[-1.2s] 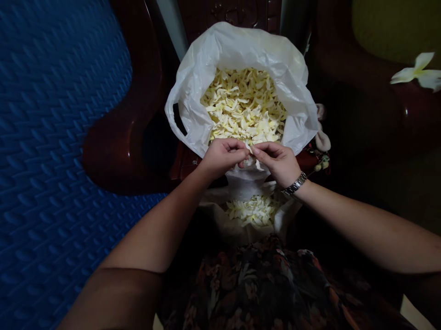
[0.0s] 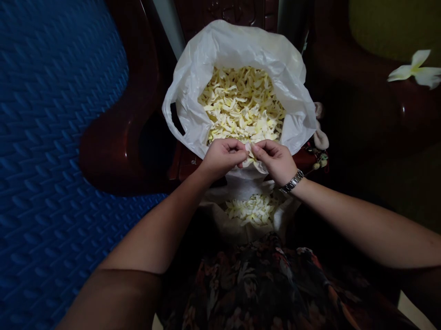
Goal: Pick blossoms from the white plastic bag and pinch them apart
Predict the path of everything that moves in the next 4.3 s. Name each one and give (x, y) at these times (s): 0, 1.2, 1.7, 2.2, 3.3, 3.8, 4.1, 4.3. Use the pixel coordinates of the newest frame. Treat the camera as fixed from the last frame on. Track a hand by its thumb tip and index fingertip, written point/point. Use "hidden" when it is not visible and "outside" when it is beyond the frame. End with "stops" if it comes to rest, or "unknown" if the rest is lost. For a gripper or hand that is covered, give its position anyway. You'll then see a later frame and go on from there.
pale yellow blossom: (250, 155) (250, 192) hidden hidden hidden hidden hidden hidden
left hand: (247, 155)/(245, 157) (245, 194)/(243, 197) (235, 155)/(234, 154) (249, 154)/(249, 159) unknown
right hand: (250, 146)/(252, 153) (251, 197)/(253, 194) (256, 147)/(259, 145) (255, 133)/(253, 144) (261, 116)/(254, 109) unknown

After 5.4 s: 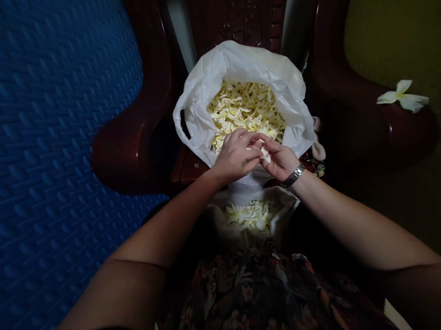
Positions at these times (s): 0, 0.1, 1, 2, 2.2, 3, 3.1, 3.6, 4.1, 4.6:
pale yellow blossom: (265, 154) (260, 146) (256, 154) (254, 155) stops
left hand: (259, 156)/(261, 158) (258, 154)/(257, 157) (256, 149)/(256, 150) (251, 150)/(255, 150) (251, 150)/(255, 150) (251, 152)/(252, 153) stops
right hand: (262, 139)/(260, 134) (264, 135)/(261, 132) (258, 143)/(256, 143) (256, 145)/(254, 144) (255, 146)/(254, 144) (253, 147)/(252, 145) stops

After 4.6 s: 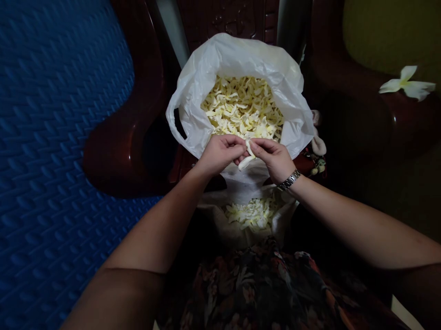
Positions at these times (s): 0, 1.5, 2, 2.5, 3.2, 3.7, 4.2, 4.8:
right hand: (249, 145)/(248, 144) (248, 147)/(244, 146) (249, 146)/(246, 146) (249, 147)/(244, 145) (250, 147)/(244, 146) (251, 154)/(239, 145) stops

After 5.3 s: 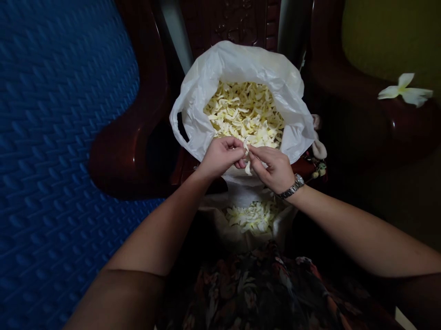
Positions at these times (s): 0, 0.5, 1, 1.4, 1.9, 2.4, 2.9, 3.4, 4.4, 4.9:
pale yellow blossom: (247, 159) (250, 161) (251, 163) (250, 164) (246, 160) (237, 165) (251, 172) (234, 162) (256, 168) (256, 168)
left hand: (244, 154)/(245, 153) (247, 152)/(247, 153) (249, 152)/(247, 155) (248, 157)/(246, 157) (242, 152)/(239, 152) (234, 160)/(233, 159) (246, 168)/(247, 166) (232, 154)/(230, 154) (252, 163)/(251, 164) (252, 164)/(251, 164)
right hand: (251, 157)/(241, 150) (252, 153)/(244, 150) (253, 153)/(245, 154) (252, 159)/(247, 158) (259, 139)/(265, 145) (251, 188)/(254, 185) (252, 167)/(247, 164) (255, 177)/(250, 177) (253, 158)/(254, 156) (253, 158)/(254, 156)

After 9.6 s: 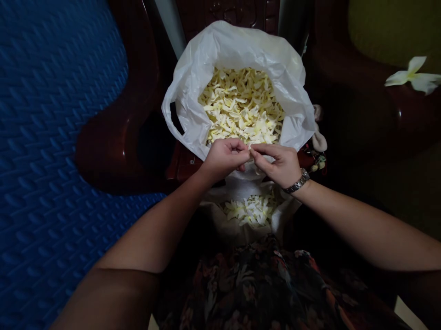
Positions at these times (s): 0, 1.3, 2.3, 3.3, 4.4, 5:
right hand: (252, 153)/(246, 152) (248, 151)/(246, 147) (251, 149)/(254, 146) (251, 148)/(252, 148) stops

